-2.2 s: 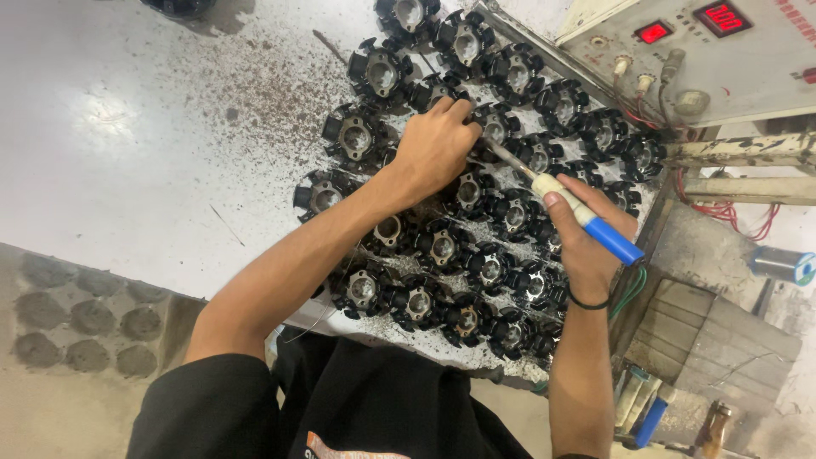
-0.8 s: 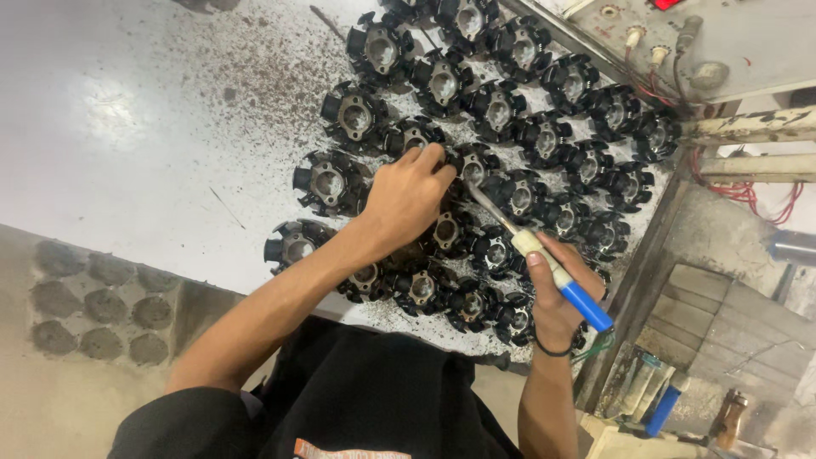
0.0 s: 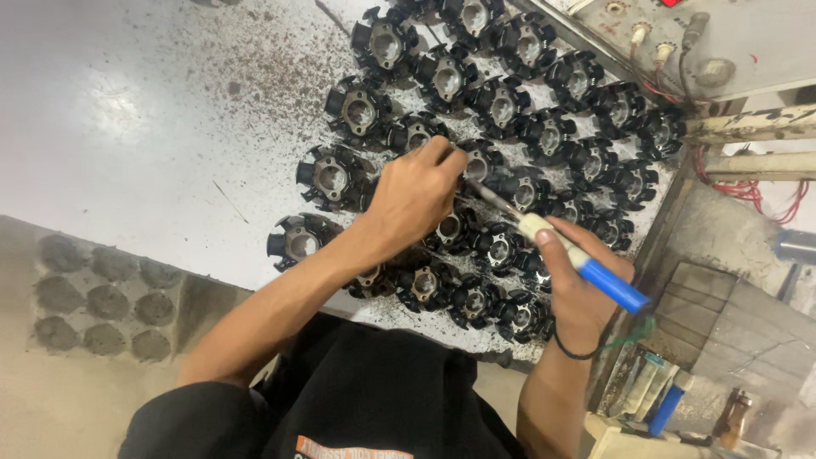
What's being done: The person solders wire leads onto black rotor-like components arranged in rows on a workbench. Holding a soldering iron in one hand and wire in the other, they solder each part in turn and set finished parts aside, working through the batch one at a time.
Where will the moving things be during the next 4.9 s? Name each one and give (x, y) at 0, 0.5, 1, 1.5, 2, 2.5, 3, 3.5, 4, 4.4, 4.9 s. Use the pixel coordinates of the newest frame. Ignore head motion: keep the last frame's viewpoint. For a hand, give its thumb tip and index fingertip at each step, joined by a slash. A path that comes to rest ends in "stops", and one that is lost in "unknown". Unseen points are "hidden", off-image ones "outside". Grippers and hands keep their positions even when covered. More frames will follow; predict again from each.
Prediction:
blue-handled soldering iron: (553, 242) (508, 331) (499, 330) (517, 340) (478, 395) (464, 399) (457, 373) (449, 369) (447, 365) (433, 366) (485, 301)
thin solder wire: hidden (257, 306) (256, 306) (276, 304) (295, 302) (260, 307) hidden hidden hidden hidden (232, 276)
left hand: (446, 175)/(459, 160) (401, 248)/(420, 232) (417, 257)/(429, 240) (394, 252)/(405, 234) (382, 314)/(399, 296) (394, 315)/(408, 298) (321, 306)/(345, 281) (337, 307)/(350, 285) (345, 307)/(356, 284) (351, 305)/(358, 283) (332, 252)/(341, 231)
right hand: (543, 236)/(554, 220) (504, 328)/(514, 308) (485, 314)/(502, 298) (509, 338)/(521, 317) (468, 390)/(482, 370) (454, 393)/(470, 375) (460, 384)/(469, 353) (444, 377)/(451, 343) (444, 374)/(448, 344) (426, 367)/(429, 340) (491, 312)/(496, 284)

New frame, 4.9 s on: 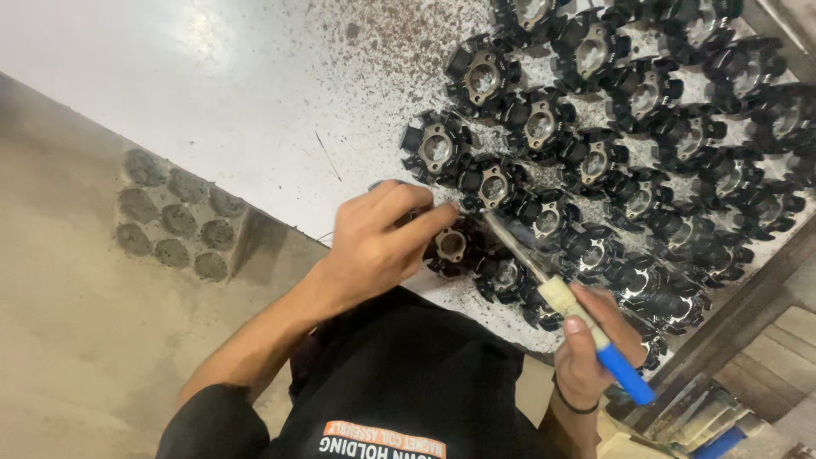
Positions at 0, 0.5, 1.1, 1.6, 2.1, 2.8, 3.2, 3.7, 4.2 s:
blue-handled soldering iron: (567, 306) (558, 303) (594, 293) (607, 241) (609, 231) (653, 227) (672, 158) (687, 131) (712, 112)
thin solder wire: (326, 237) (347, 232) hidden hidden hidden hidden hidden hidden hidden
left hand: (426, 228)/(445, 211) (453, 224)/(470, 197) (438, 219)/(462, 187) (492, 146)/(503, 130) (497, 149)/(507, 134) (504, 143)/(524, 122) (545, 48)/(563, 28) (544, 65)/(545, 59) (563, 50)/(567, 41)
right hand: (573, 319)/(583, 290) (554, 304)/(570, 279) (592, 292)/(605, 265) (612, 251)/(631, 230) (604, 233)/(626, 207) (656, 225)/(671, 200) (675, 164)/(691, 139) (692, 124)/(689, 109) (731, 106)/(720, 94)

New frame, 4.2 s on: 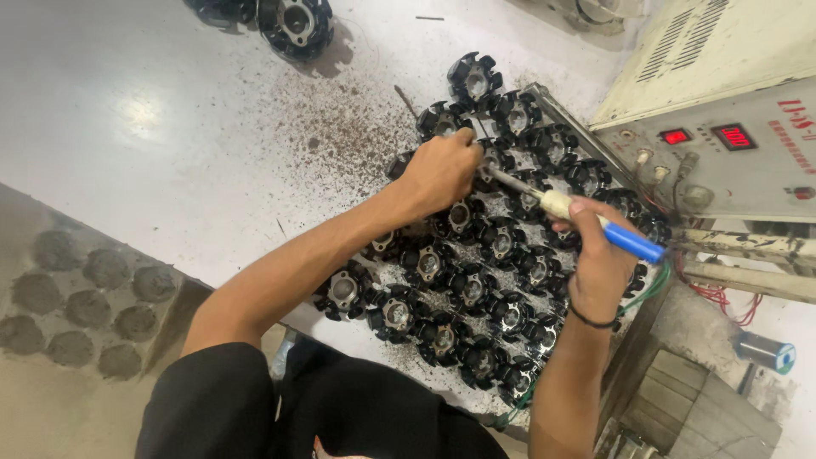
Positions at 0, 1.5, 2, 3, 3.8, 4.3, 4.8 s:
blue-handled soldering iron: (571, 212) (583, 164) (587, 181) (537, 117) (570, 178) (568, 180) (567, 164)
thin solder wire: hidden (333, 271) (314, 251) (318, 260) (327, 262) (339, 249) (309, 259)
left hand: (471, 166)/(473, 160) (482, 131)/(491, 124) (453, 81)/(459, 76) (440, 93)/(451, 87) (471, 99)/(491, 85) (467, 119)/(476, 114) (426, 79)/(430, 76)
right hand: (580, 208)/(573, 200) (586, 156)/(582, 149) (589, 177)/(584, 166) (538, 108)/(531, 107) (565, 177)/(569, 163) (566, 178)/(570, 165) (571, 156)/(568, 151)

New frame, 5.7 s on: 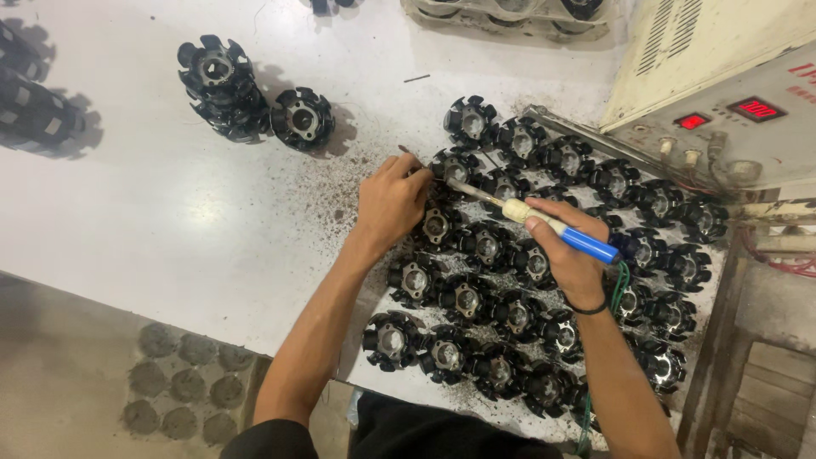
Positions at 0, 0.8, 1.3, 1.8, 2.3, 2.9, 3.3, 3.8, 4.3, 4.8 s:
blue-handled soldering iron: (533, 218) (532, 199) (565, 222) (514, 289) (501, 277) (519, 311) (498, 364) (463, 377) (478, 363) (480, 427)
left hand: (424, 183)/(428, 176) (430, 190)/(436, 180) (410, 206)/(415, 195) (404, 243)/(412, 233) (410, 248)/(421, 235) (389, 285)/(399, 271) (380, 311)/(395, 295) (387, 315)/(401, 295) (382, 310)/(387, 295) (358, 364)/(370, 349)
right hand: (530, 221)/(530, 200) (530, 192)/(525, 184) (561, 217)/(552, 206) (512, 292)/(515, 268) (496, 271)/(502, 253) (523, 310)/(522, 288) (502, 366)/(505, 339) (462, 374)/(468, 349) (478, 363)/(486, 338) (484, 427)/(483, 399)

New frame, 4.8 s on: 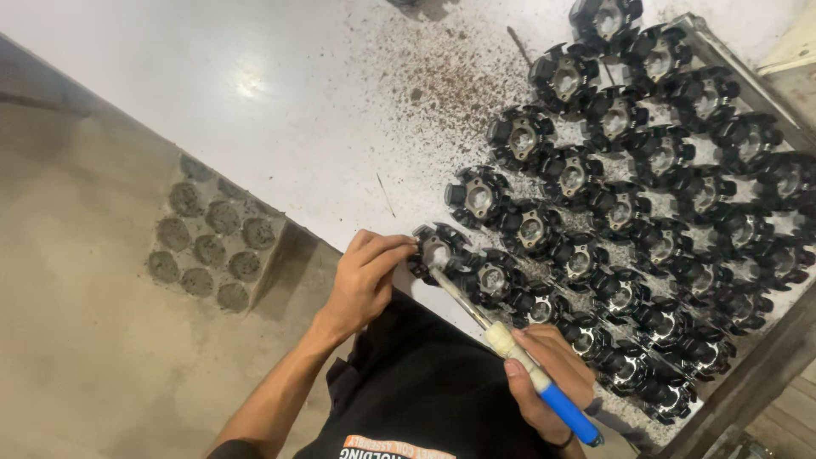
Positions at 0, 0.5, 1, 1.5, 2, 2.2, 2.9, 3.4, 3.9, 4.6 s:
blue-handled soldering iron: (515, 357) (492, 361) (484, 366) (619, 393) outside outside outside outside hidden hidden
cream-handled soldering iron: hidden hidden hidden hidden outside outside outside outside (689, 342) (511, 309)
thin solder wire: hidden hidden hidden (470, 372) (526, 421) (507, 371) (533, 374) (549, 361) (639, 347) (408, 242)
left hand: (393, 266)/(412, 252) (391, 277)/(412, 263) (393, 276)/(413, 261) (431, 353)/(465, 361) (531, 434)/(523, 417) (513, 372)/(510, 366) (533, 369)/(531, 372) (551, 362)/(550, 362) (636, 348)/(642, 355) (405, 259)/(411, 246)
right hand: (510, 359)/(518, 332) (484, 360)/(496, 337) (468, 354)/(483, 335) (593, 380)/(613, 358) outside outside outside outside (548, 391)/(592, 383) (513, 314)/(502, 290)

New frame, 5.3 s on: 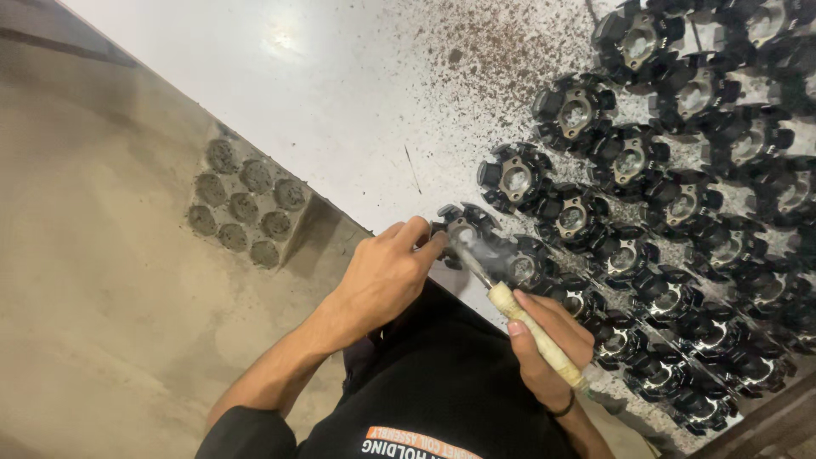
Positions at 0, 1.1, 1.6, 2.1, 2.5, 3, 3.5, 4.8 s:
cream-handled soldering iron: (519, 316) (520, 318) (580, 265) (577, 257) (573, 260) (579, 257) (621, 258) (631, 191)
thin solder wire: (440, 232) (437, 229) (490, 168) (476, 175) (478, 168) (480, 170) (485, 165) (547, 88)
left hand: (420, 261)/(441, 237) (429, 253)/(440, 235) (485, 188)/(499, 171) (480, 199)/(492, 179) (476, 192)/(488, 179) (479, 194)/(491, 177) (476, 191)/(491, 172) (534, 107)/(540, 104)
right hand: (517, 319)/(522, 292) (519, 323)/(521, 294) (580, 273)/(580, 246) (572, 262)/(568, 235) (570, 266)/(568, 239) (575, 267)/(572, 236) (616, 263)/(614, 233) (625, 195)/(622, 168)

